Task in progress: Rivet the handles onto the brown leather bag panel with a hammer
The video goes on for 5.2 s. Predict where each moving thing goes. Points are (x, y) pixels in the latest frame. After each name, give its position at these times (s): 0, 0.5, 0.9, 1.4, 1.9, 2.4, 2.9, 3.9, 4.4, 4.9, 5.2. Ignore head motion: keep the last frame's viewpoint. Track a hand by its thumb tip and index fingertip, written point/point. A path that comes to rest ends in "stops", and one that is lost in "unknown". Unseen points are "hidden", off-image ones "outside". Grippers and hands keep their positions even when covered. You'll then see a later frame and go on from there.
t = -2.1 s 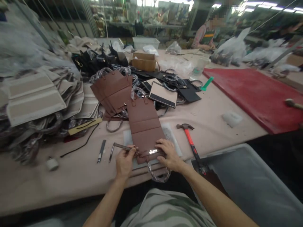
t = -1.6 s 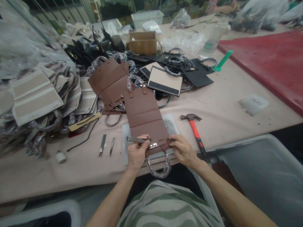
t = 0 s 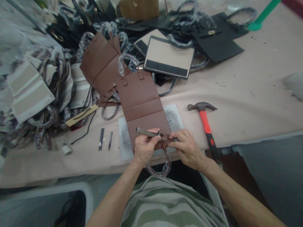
silver two-pronged punch: (148, 133) (147, 134) (147, 134) (147, 134) (152, 142) (157, 147) (156, 146) (161, 147) (162, 145) (166, 142) (168, 143)
left hand: (159, 136)/(158, 134) (159, 136)/(158, 133) (158, 136)/(158, 134) (158, 136)/(158, 134) (163, 141)/(162, 137) (166, 142)/(164, 140) (165, 142)/(165, 141) (166, 141)/(166, 140) (167, 141)/(167, 140) (168, 140)/(168, 139) (168, 140)/(170, 141)
right hand: (178, 146)/(168, 146) (178, 147)/(166, 144) (178, 148)/(166, 146) (178, 149)/(166, 145) (178, 149)/(166, 145) (178, 149)/(165, 144) (178, 149)/(167, 145) (177, 149)/(167, 145) (177, 149)/(167, 145) (197, 137)/(192, 131) (205, 134)/(207, 131)

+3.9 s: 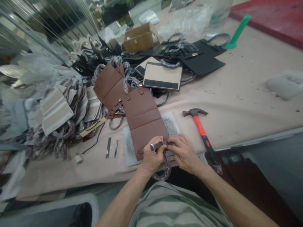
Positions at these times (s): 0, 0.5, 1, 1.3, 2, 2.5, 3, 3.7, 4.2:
red-handled claw hammer: (203, 134) (203, 134) (203, 134) (202, 132) (203, 152) (212, 137) (198, 130) stops
silver two-pronged punch: (156, 146) (157, 144) (161, 142) (162, 142) (161, 143) (161, 142) (162, 144) (135, 134) (90, 151)
left hand: (164, 144)/(164, 142) (164, 143)/(164, 142) (165, 143)/(166, 142) (165, 143)/(167, 143) (165, 143)/(167, 143) (165, 143)/(167, 145) (165, 144)/(167, 144) (145, 133)/(146, 131) (98, 152)/(97, 156)
right hand: (175, 152)/(165, 148) (175, 151)/(166, 148) (191, 139)/(186, 134) (200, 136)/(201, 133) (205, 160)/(221, 169) (203, 144)/(213, 153) (182, 139)/(180, 131) (170, 150)/(166, 142) (169, 149)/(166, 142)

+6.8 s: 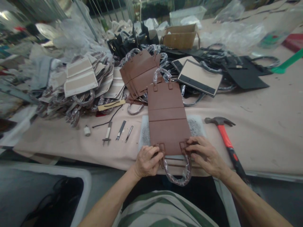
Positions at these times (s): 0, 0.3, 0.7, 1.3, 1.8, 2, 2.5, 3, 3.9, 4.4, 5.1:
flat dark metal punch: (121, 130) (121, 130) (121, 130) (121, 130) (121, 126) (121, 126) (154, 131) (161, 139) (165, 141) (168, 143) (166, 139)
left hand: (156, 159)/(163, 155) (157, 157)/(162, 153) (155, 154)/(161, 152) (120, 130)/(122, 129) (122, 131)/(121, 130) (122, 131)/(120, 130) (158, 135)/(153, 126) (163, 142)/(161, 139) (166, 145)/(168, 142) (168, 146)/(170, 143) (168, 143)/(169, 140)
right hand: (192, 152)/(186, 151) (191, 152)/(186, 150) (185, 153)/(181, 151) stops

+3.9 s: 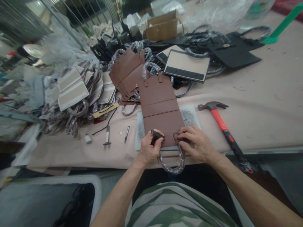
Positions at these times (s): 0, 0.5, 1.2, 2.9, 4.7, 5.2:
brown leather bag panel with handles: (160, 112) (160, 112) (161, 111) (161, 112) (165, 91) (161, 113)
flat dark metal punch: (158, 135) (161, 138) (159, 133) (163, 139) hidden (145, 136)
left hand: (161, 139)/(162, 136) (163, 140)/(164, 137) (163, 136)/(163, 134) (167, 139)/(169, 137) unknown
right hand: (180, 141)/(178, 139) (180, 142)/(178, 139) (180, 141)/(178, 139) (220, 130)/(225, 134) unknown

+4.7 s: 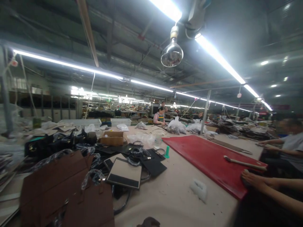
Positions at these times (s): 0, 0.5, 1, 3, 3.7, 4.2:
brown leather bag panel with handles: (97, 207) outside outside outside outside outside
red-handled claw hammer: (151, 223) (151, 223) (151, 223) outside outside outside

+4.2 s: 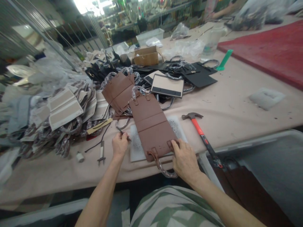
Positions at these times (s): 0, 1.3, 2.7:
flat dark metal punch: (124, 135) (112, 138) (112, 138)
thin round metal punch: hidden (121, 141) (155, 142)
left hand: (126, 133)/(127, 136) (125, 138)/(123, 139) (156, 144)/(158, 145)
right hand: (178, 154)/(173, 142) (167, 151)/(166, 146) (195, 136)/(197, 137)

